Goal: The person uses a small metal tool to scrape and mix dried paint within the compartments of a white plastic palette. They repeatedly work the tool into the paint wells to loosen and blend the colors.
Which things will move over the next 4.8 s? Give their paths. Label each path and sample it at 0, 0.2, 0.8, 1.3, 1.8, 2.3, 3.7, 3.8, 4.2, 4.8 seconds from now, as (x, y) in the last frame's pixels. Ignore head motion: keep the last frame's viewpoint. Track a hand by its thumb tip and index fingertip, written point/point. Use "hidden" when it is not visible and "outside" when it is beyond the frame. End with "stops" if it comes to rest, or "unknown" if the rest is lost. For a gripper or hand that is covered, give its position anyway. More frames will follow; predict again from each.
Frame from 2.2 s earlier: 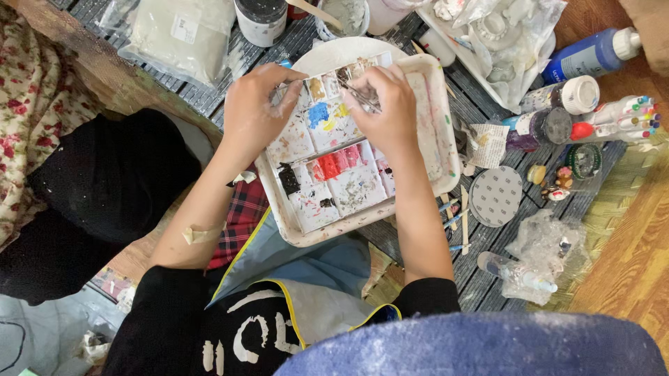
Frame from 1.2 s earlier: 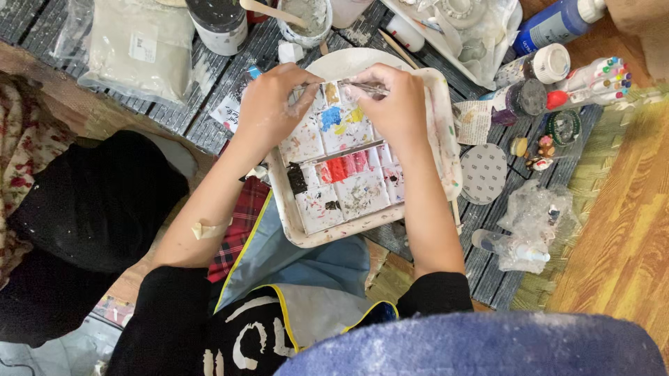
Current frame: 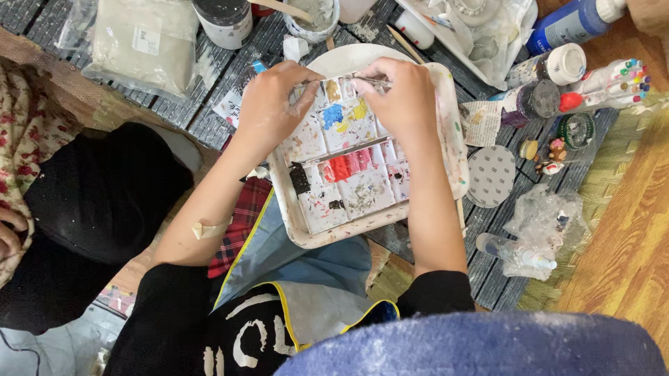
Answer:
small metal tool: (370, 79) (372, 78) (377, 97) (375, 100) (376, 99) (368, 93) (366, 98) (365, 97) (373, 100) (371, 101)
right hand: (357, 84)/(364, 76) (355, 78)/(358, 73) (363, 98)/(368, 92) (363, 99)/(378, 88) (364, 96)/(381, 90) (357, 91)/(373, 90) (357, 93)/(375, 95) (356, 90)/(374, 93) (360, 100)/(379, 99) (357, 98)/(374, 98)

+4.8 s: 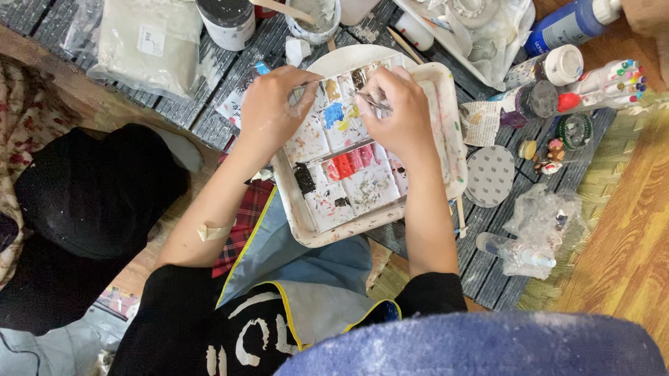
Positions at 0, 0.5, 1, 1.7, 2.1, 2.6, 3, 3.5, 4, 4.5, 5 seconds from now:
small metal tool: (374, 102) (370, 94) (365, 93) (373, 88) (365, 91) (362, 93) (368, 93) (398, 80) (343, 74) (339, 60) (386, 49)
right hand: (360, 99)/(377, 100) (360, 93)/(375, 80) (351, 93)/(362, 85) (363, 91)/(368, 77) (359, 89)/(367, 86) (359, 93)/(365, 92) (366, 95)/(372, 91) (385, 73)/(400, 72) (347, 82)/(355, 73) (344, 77)/(349, 66) (364, 71)/(374, 62)

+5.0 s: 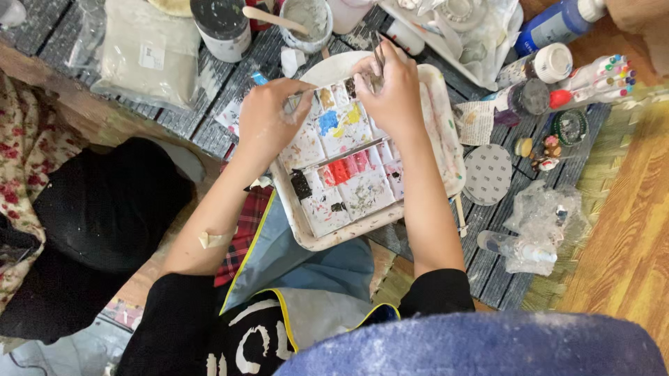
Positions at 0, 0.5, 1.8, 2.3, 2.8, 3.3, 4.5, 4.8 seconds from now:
small metal tool: (378, 54) (393, 69) (360, 91) (359, 97) (396, 110) (397, 127) (366, 122) (366, 120)
left hand: (311, 96)/(311, 91) (309, 97)/(309, 92) (307, 98)/(306, 93) (307, 98)/(306, 93) (337, 97)/(332, 94) (336, 84)/(336, 82) (303, 213)/(306, 201) (313, 147)/(316, 133)
right hand: (358, 76)/(367, 66) (374, 81)/(388, 85) (355, 99)/(357, 87) (351, 101)/(354, 92) (390, 111)/(396, 104) (390, 127)/(396, 117) (359, 124)/(366, 119) (358, 123)/(362, 108)

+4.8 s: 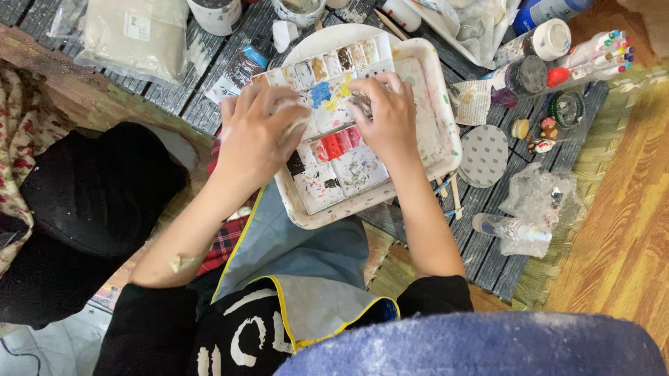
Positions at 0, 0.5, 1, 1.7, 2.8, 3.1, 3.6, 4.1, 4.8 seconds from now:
small metal tool: (359, 101) (365, 98) (364, 98) (386, 78) (366, 84) (372, 87) (376, 87) stops
left hand: (302, 131)/(304, 116) (319, 94)/(316, 59) (308, 92)/(304, 60) (330, 115)/(308, 60) (334, 124)/(317, 60) stops
right hand: (350, 104)/(354, 88) (350, 105)/(353, 82) (357, 104)/(351, 84) (387, 79)/(389, 75) (360, 86)/(369, 83) (364, 85)/(370, 82) (367, 87)/(374, 78) stops

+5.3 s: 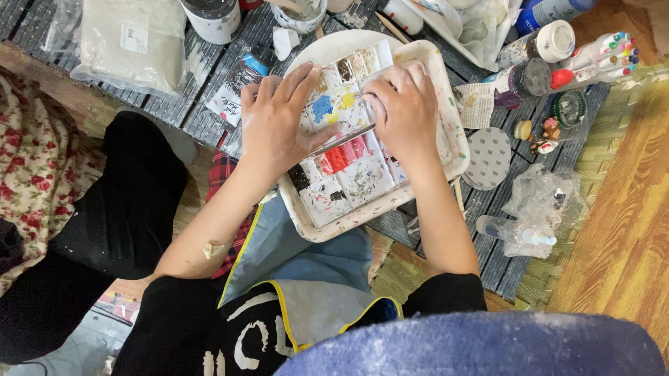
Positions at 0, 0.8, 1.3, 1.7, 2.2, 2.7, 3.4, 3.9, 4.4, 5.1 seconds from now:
small metal tool: (372, 97) (372, 98) (370, 112) (374, 102) (379, 99) (365, 105) (373, 103) (369, 105) (377, 106) (371, 105)
right hand: (366, 95)/(369, 94) (368, 96)/(371, 94) (367, 112)/(368, 110) (370, 102)/(372, 97) (371, 100)/(375, 95) (364, 108)/(367, 102) (367, 100)/(367, 98) (363, 103)/(362, 101) (369, 106)/(371, 96) (363, 104)/(366, 101)

